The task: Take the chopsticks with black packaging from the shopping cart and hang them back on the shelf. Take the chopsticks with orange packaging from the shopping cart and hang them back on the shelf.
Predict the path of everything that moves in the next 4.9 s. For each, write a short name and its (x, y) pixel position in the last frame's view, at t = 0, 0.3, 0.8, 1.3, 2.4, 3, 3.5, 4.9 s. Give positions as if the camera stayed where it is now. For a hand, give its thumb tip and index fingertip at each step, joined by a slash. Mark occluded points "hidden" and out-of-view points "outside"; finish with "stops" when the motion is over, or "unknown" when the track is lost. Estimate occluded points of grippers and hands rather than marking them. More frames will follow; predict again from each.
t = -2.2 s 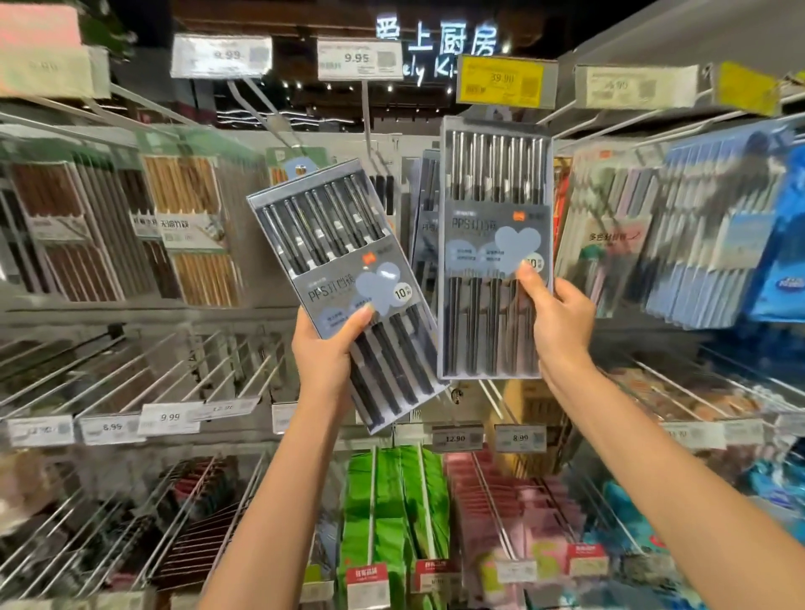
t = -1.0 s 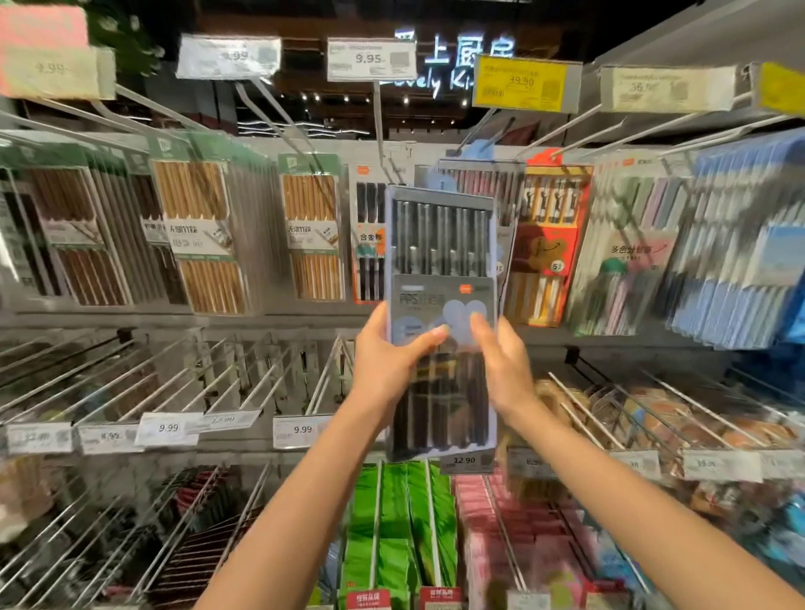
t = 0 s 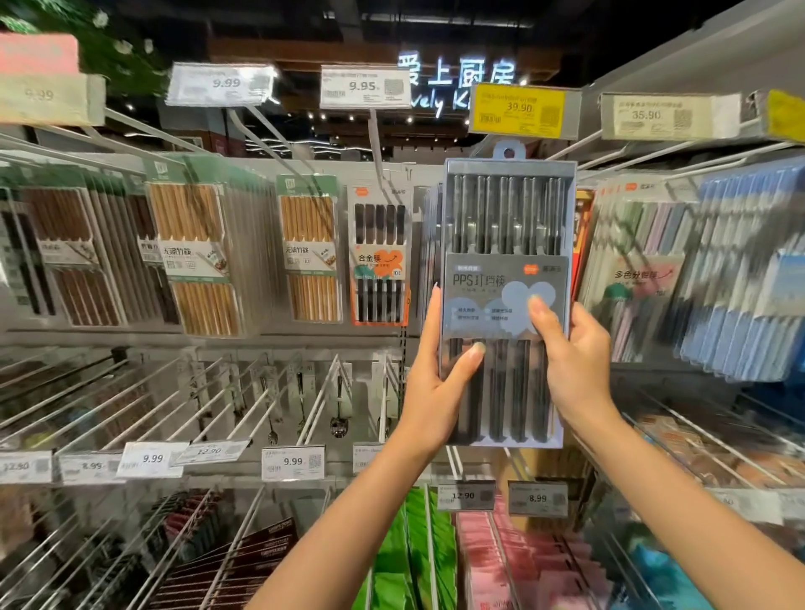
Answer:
black chopsticks in blue-gray box: (506, 302) (501, 296) (480, 277) stops
left hand: (475, 344)/(437, 286) (478, 328)/(442, 278) (455, 360)/(441, 316) (278, 544)/(299, 516) unknown
right hand: (532, 299)/(528, 302) (524, 280)/(520, 284) (502, 291)/(533, 296) (326, 423)/(316, 409) outside outside outside outside

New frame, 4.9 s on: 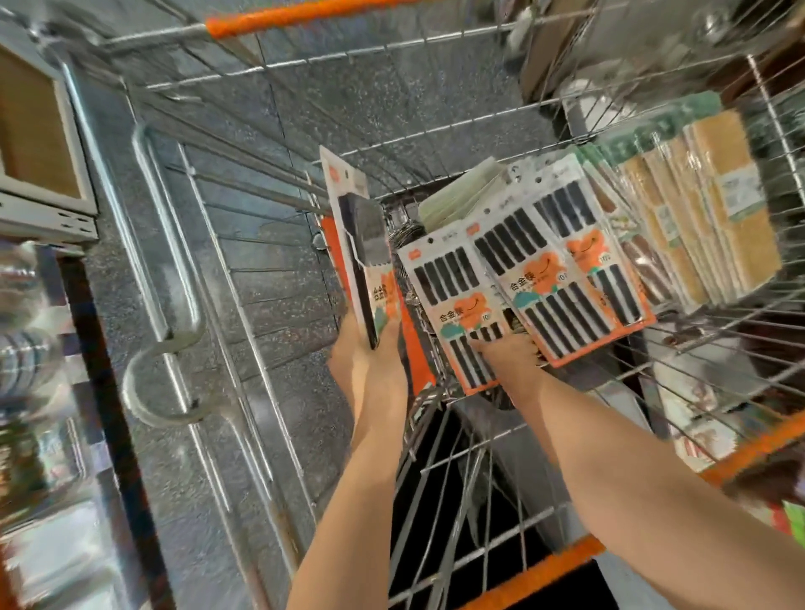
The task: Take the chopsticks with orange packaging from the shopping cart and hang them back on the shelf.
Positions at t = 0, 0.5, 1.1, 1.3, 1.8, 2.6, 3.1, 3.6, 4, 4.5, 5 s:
orange and white chopstick pack: (367, 270) (383, 283) (512, 291) (762, 264) hidden hidden hidden hidden hidden hidden hidden
orange and white chopstick pack: (460, 312) (451, 313) (667, 269) outside hidden hidden hidden hidden hidden hidden hidden
left hand: (389, 316)/(379, 298) (404, 324)/(385, 310) (557, 325)/(543, 324) outside unknown
right hand: (458, 344)/(504, 348) (466, 365)/(489, 369) (703, 316)/(731, 320) outside unknown

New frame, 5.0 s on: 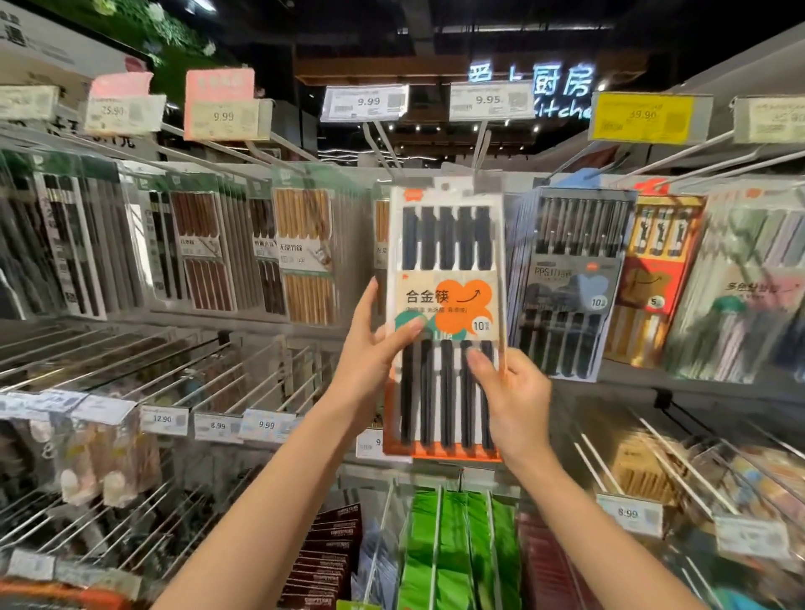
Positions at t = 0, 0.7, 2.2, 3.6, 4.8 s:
orange and white chopstick pack: (444, 317) (476, 266) hidden hidden hidden
left hand: (425, 326)/(392, 280) (429, 340)/(423, 304) outside outside outside
right hand: (468, 344)/(474, 372) (495, 285)/(502, 322) outside outside outside

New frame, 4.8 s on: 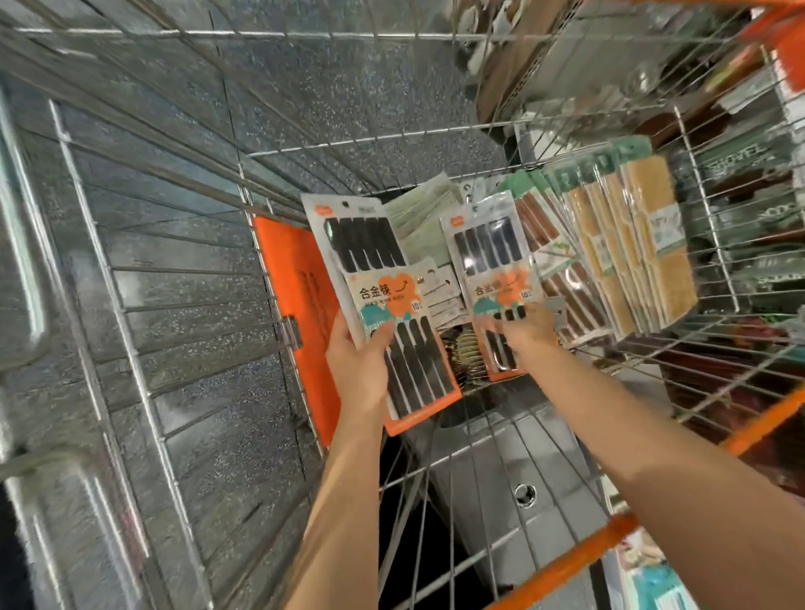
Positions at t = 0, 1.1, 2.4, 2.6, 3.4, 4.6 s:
right hand: (472, 319)/(514, 312) (464, 346)/(551, 321) unknown

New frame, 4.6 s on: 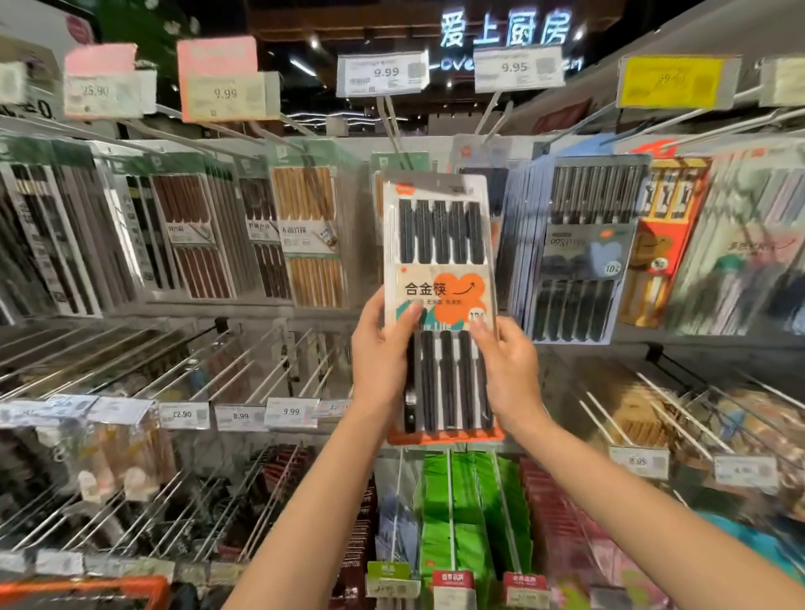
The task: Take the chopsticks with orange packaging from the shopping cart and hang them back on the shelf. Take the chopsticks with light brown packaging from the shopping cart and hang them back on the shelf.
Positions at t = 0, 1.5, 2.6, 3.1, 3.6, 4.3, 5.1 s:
orange and white chopstick pack: (440, 306) (485, 235) hidden hidden hidden hidden hidden
left hand: (417, 307)/(410, 286) (451, 341)/(433, 310) outside outside outside outside outside
right hand: (469, 318)/(464, 323) (501, 276)/(514, 278) outside outside outside outside outside

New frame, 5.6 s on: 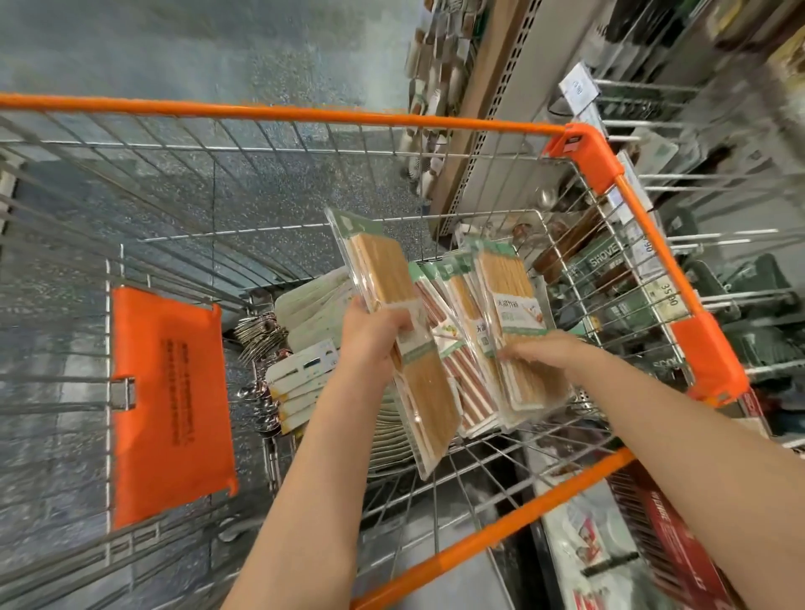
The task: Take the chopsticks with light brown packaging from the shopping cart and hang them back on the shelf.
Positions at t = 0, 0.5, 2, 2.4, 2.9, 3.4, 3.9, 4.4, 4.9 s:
light brown bamboo chopstick pack: (400, 340) (403, 283) hidden hidden hidden hidden hidden hidden hidden
light brown bamboo chopstick pack: (518, 321) (505, 257) hidden hidden hidden hidden hidden hidden hidden
left hand: (410, 329)/(385, 304) (388, 218)/(393, 244) unknown
right hand: (488, 361)/(515, 356) (492, 304)/(533, 274) unknown

